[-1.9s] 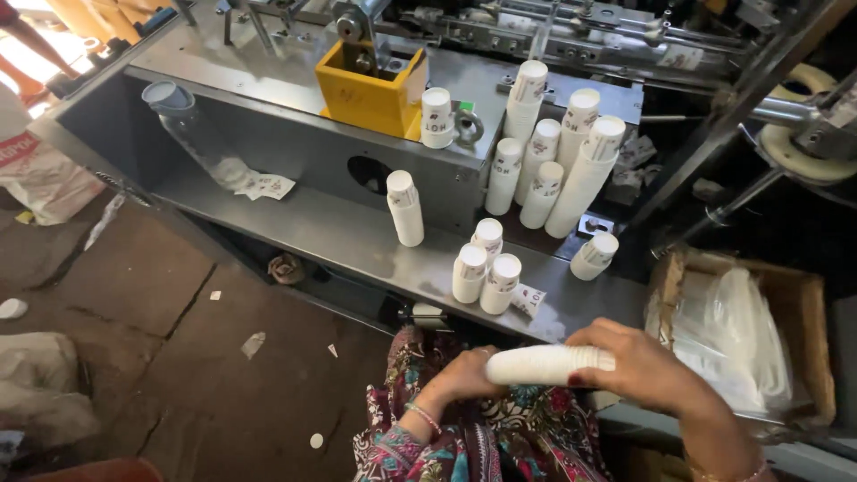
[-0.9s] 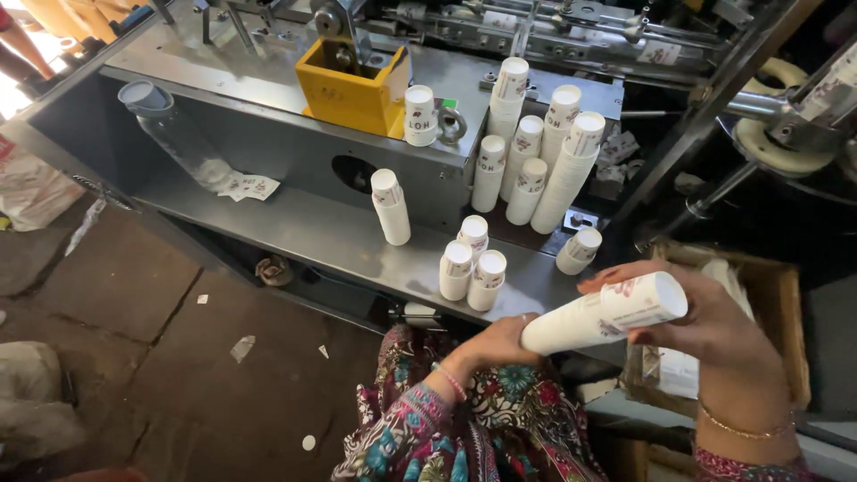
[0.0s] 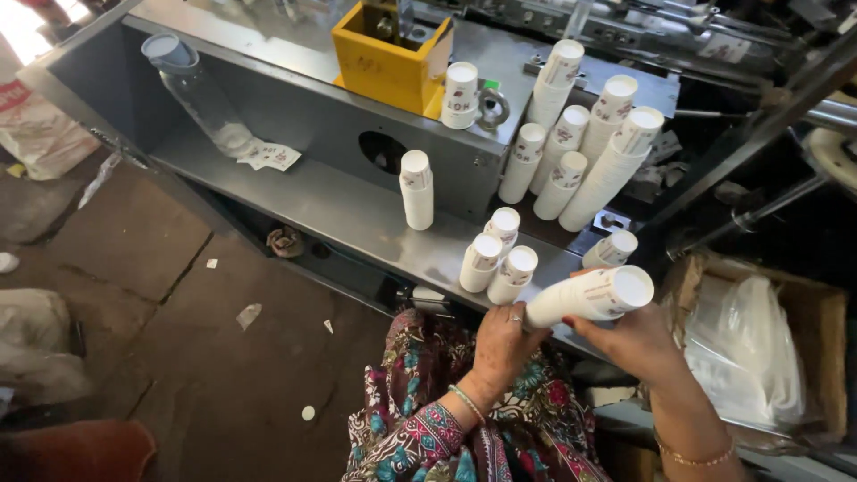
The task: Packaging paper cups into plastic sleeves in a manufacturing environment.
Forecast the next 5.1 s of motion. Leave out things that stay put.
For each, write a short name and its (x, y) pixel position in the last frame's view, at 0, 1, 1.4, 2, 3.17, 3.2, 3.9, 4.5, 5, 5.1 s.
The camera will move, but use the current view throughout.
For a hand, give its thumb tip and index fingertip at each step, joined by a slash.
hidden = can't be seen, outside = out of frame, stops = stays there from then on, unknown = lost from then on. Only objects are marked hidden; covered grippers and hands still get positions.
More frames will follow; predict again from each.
long stack of white paper cups: (589, 297) (580, 271) (651, 285) (525, 288) (534, 279) (535, 279) (542, 250) stops
short stack of white paper cups: (611, 250) (611, 250) (611, 250) (611, 250) (611, 250) (611, 250) (611, 250) (579, 316) (571, 298) (570, 299)
left hand: (547, 330)/(527, 310) (539, 302)/(541, 324) (566, 290)/(560, 310) (486, 298)/(480, 265) (527, 303)/(527, 314) (527, 303)/(528, 315) (543, 316)/(525, 323) (578, 338)/(574, 305) (572, 320)/(564, 282) (572, 320)/(563, 280)
right hand: (569, 323)/(578, 279) (557, 305)/(566, 282) (601, 307)/(621, 257) (516, 313)/(528, 281) (541, 293)/(546, 257) (541, 294)/(545, 257) (651, 247)/(667, 218) (600, 335)/(583, 298) (586, 187)/(621, 166) (593, 187)/(626, 158)

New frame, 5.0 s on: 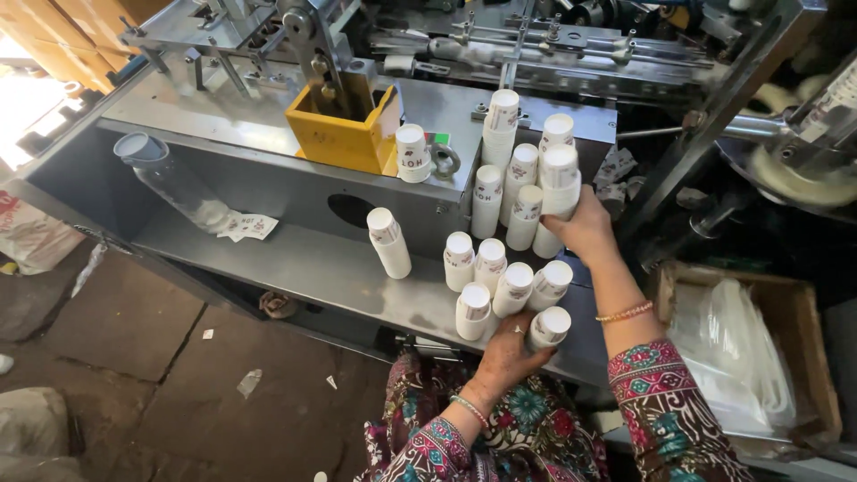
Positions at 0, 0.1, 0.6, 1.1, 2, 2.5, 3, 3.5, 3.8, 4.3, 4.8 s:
short stack of white paper cups: (546, 329) (545, 331) (536, 334) (503, 346) (484, 328) (487, 317) stops
tall stack of white paper cups: (557, 198) (564, 196) (578, 318) (536, 322) (528, 308) (571, 330) (529, 333) stops
left hand: (552, 351)/(538, 313) (551, 350)/(537, 312) (547, 350)/(531, 321) (523, 358)/(500, 337) (505, 338)/(509, 359) (502, 360)/(493, 373) (491, 356)/(485, 357) (496, 363)/(488, 369) (501, 359)/(492, 364) (516, 348)/(514, 362) (524, 346)/(527, 367)
right hand: (543, 219)/(572, 195) (549, 219)/(575, 188) (559, 346)/(558, 304) (524, 350)/(531, 308) (517, 338)/(513, 302) (562, 357)/(555, 310) (561, 338)/(554, 312) (532, 246)/(555, 218) (581, 270)/(601, 233) (541, 346)/(543, 306) (541, 350)/(542, 306)

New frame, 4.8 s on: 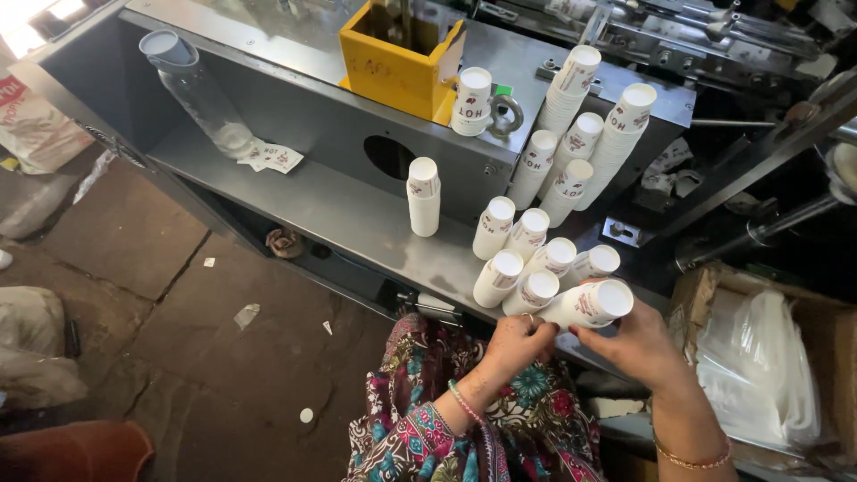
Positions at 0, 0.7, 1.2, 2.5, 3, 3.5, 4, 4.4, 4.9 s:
tall stack of white paper cups: (560, 311) (564, 312) (569, 280) hidden hidden hidden hidden hidden hidden
medium stack of white paper cups: (566, 193) (566, 196) (644, 293) (550, 282) (550, 285) (531, 292) stops
medium stack of white paper cups: (424, 197) (424, 197) (424, 197) (424, 197) (424, 197) (424, 197) (438, 216) (559, 360) (607, 298)
left hand: (553, 325)/(551, 346) (547, 338)/(534, 334) (563, 306)/(543, 317) (520, 310)/(516, 313) (529, 308)/(531, 325) (434, 250)/(425, 245) (445, 248)/(426, 230) (531, 384)/(517, 346) (540, 336)/(537, 321)
right hand: (575, 331)/(584, 288) (569, 181)/(601, 154) (641, 303)/(682, 269) (542, 302)/(564, 267) (540, 302)/(566, 264) (552, 330)/(575, 295) (553, 327)/(584, 302) (552, 380)/(559, 331) (577, 325)/(593, 295)

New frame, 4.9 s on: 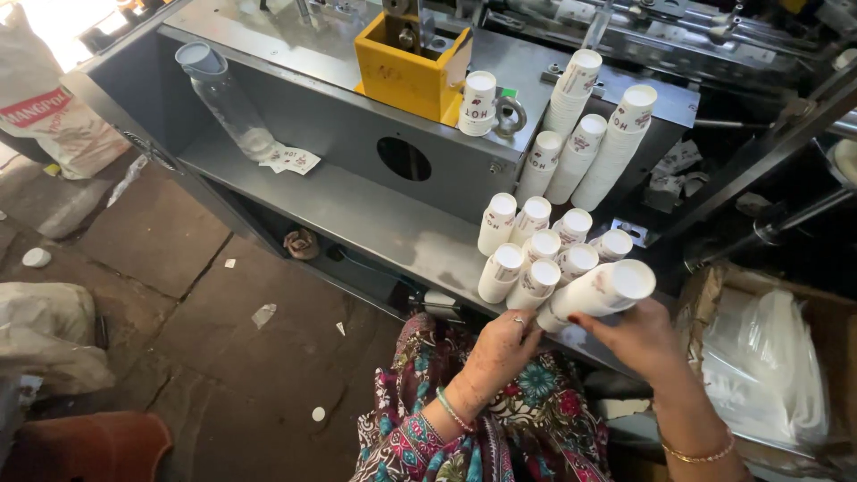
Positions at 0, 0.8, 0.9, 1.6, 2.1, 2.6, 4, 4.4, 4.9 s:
medium stack of white paper cups: (603, 291) (599, 287) (592, 289) (604, 334) (557, 308) (559, 306) hidden hidden hidden
tall stack of white paper cups: (615, 147) (615, 147) (615, 147) (615, 147) (615, 147) (615, 147) (611, 279) (604, 279) (646, 319)
left hand: (539, 331)/(536, 316) (557, 321)/(554, 341) (557, 319)/(557, 341) (553, 336)/(546, 338) (530, 336)/(520, 340) (515, 328)/(512, 326) (551, 314)/(544, 335) (556, 316)/(554, 339) (578, 329)/(572, 331)
right hand: (576, 320)/(591, 291) (570, 319)/(581, 292) (568, 319)/(578, 291) (583, 362)/(594, 334) (550, 333)/(562, 313) (638, 193)/(650, 175) (578, 314)/(594, 273) (576, 315)/(593, 274) (614, 350)/(634, 314)

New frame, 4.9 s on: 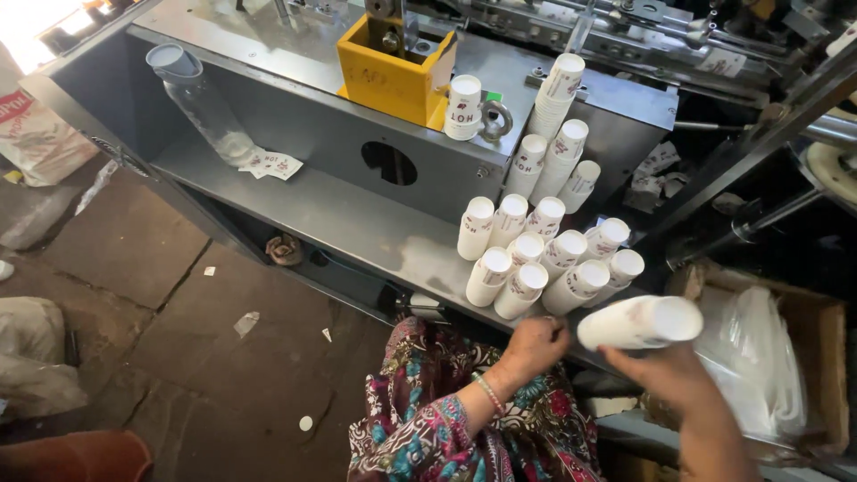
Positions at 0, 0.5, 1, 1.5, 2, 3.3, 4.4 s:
tall stack of white paper cups: (640, 323) (555, 303) (550, 297) (552, 291) (594, 273) stops
left hand: (570, 331)/(564, 332) (521, 326)/(519, 328) (545, 321)/(538, 335) (549, 328)/(543, 351) (529, 343)/(532, 342) (575, 314)/(578, 312) (561, 330)/(550, 301)
right hand: (606, 351)/(624, 315) (545, 331)/(549, 309) (563, 321)/(578, 281) (632, 248)/(658, 212) (596, 177)/(613, 159) unknown

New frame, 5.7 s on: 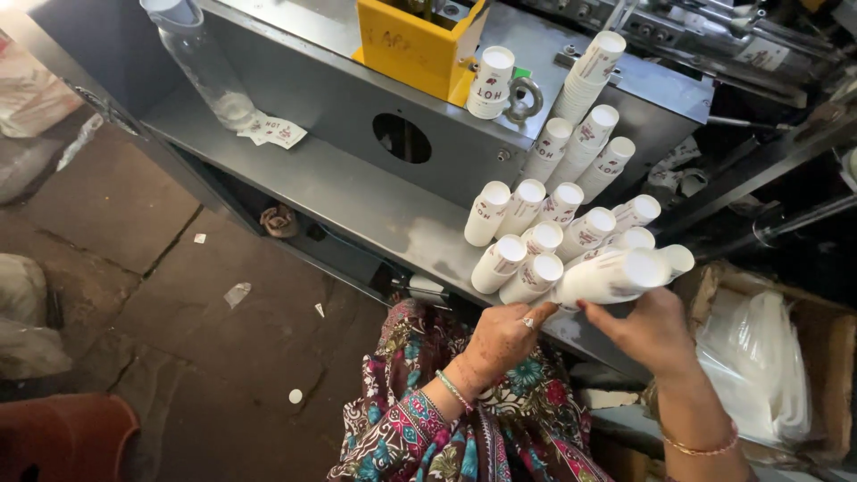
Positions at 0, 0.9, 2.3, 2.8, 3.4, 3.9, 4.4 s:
stack of printed white paper cups: (609, 277) (594, 319) (613, 315) (613, 315) (613, 315) (603, 337) (590, 429)
clear plastic sleeve: hidden hidden (670, 366) (617, 429) (592, 433) (613, 361) (590, 421)
left hand: (535, 321)/(555, 305) (536, 328)/(554, 310) (616, 356)/(613, 338) (610, 370)/(630, 358) (622, 414)/(604, 403) (577, 326)/(582, 327) (577, 335)/(584, 330)
right hand: (587, 308)/(597, 277) (574, 340)/(594, 318) (713, 384)/(704, 371) (627, 381)/(611, 364) (597, 363)/(594, 363) (600, 314)/(597, 307) (605, 362)/(602, 356)

